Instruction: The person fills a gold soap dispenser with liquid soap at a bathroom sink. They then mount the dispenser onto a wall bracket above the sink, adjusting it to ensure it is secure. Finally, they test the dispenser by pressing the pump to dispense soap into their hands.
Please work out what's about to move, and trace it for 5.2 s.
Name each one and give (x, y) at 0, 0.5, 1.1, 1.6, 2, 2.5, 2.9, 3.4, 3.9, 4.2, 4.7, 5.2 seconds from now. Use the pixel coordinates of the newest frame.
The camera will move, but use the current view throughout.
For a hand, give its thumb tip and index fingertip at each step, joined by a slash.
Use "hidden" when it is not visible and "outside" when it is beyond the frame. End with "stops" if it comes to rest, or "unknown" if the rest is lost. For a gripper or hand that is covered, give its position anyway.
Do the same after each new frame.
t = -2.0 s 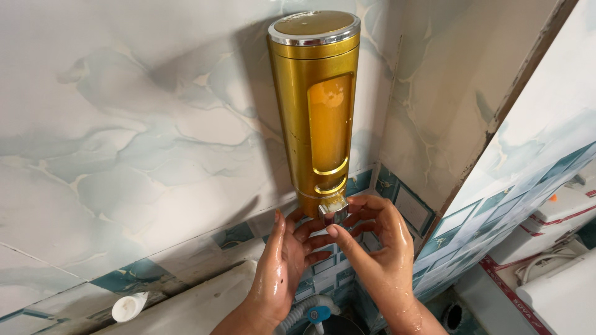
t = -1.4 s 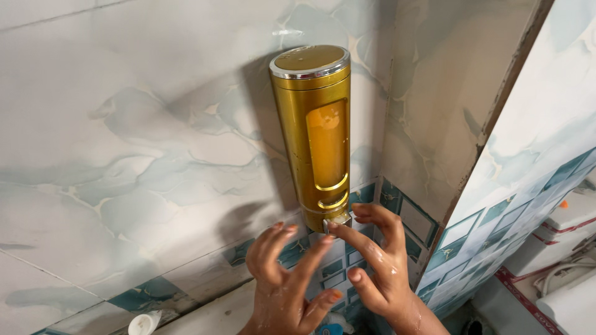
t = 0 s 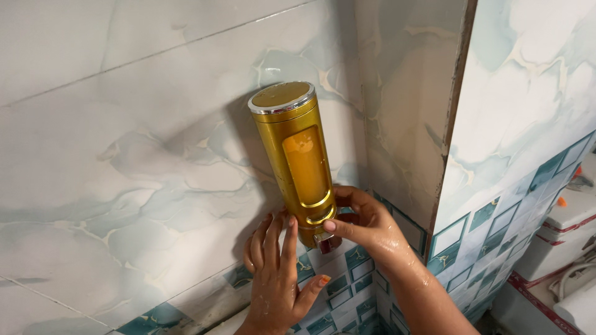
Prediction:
left hand: (323, 275)/(288, 220) (323, 272)/(289, 218) (324, 270)/(290, 218) (326, 270)/(292, 216) (326, 270)/(292, 216) (326, 270)/(291, 217) (324, 273)/(289, 218) (314, 257)/(271, 184) (306, 241)/(264, 158) (309, 261)/(268, 186) (299, 315)/(253, 255) outside/(204, 295)
right hand: (330, 224)/(328, 194) (337, 219)/(331, 193) (336, 218)/(331, 191) (335, 221)/(332, 191) (339, 214)/(333, 194) (357, 194)/(341, 183) (376, 248)/(344, 198) (342, 238)/(326, 175) (304, 213)/(311, 121) (329, 226)/(335, 158) (313, 212)/(328, 121) (271, 294)/(278, 246)

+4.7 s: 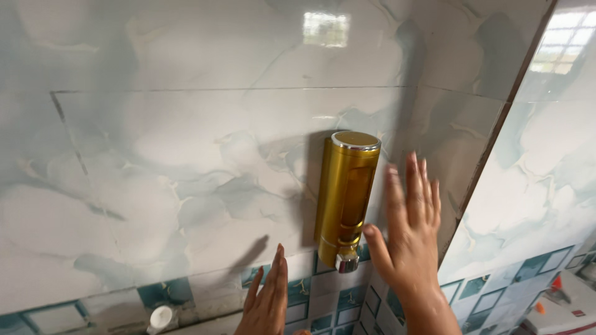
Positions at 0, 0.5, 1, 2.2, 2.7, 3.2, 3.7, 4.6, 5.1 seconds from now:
left hand: (309, 322)/(281, 261) outside/(228, 284) outside/(230, 312) outside outside/(256, 327) outside/(240, 317) outside/(262, 289) (278, 333)/(266, 283) outside/(261, 288)
right hand: (373, 222)/(392, 171) (310, 284)/(318, 252) (300, 266)/(301, 231) (262, 278)/(285, 242) (270, 322)/(290, 275) (351, 266)/(366, 224) (378, 226)/(371, 183) (381, 245)/(383, 207) (368, 248)/(380, 206)

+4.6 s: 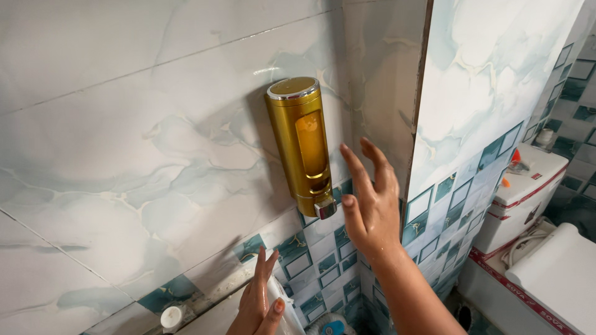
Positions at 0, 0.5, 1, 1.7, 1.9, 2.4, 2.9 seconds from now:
left hand: (279, 292)/(258, 250) (272, 303)/(255, 256) (259, 313)/(241, 263) outside/(198, 270) (194, 332)/(177, 262) (228, 277)/(197, 212) (296, 151)/(282, 74)
right hand: (347, 193)/(344, 150) (334, 200)/(339, 152) (330, 196)/(342, 175) (245, 180)/(258, 111) (258, 165)/(280, 96) (313, 144)/(333, 97) (369, 137)/(365, 95)

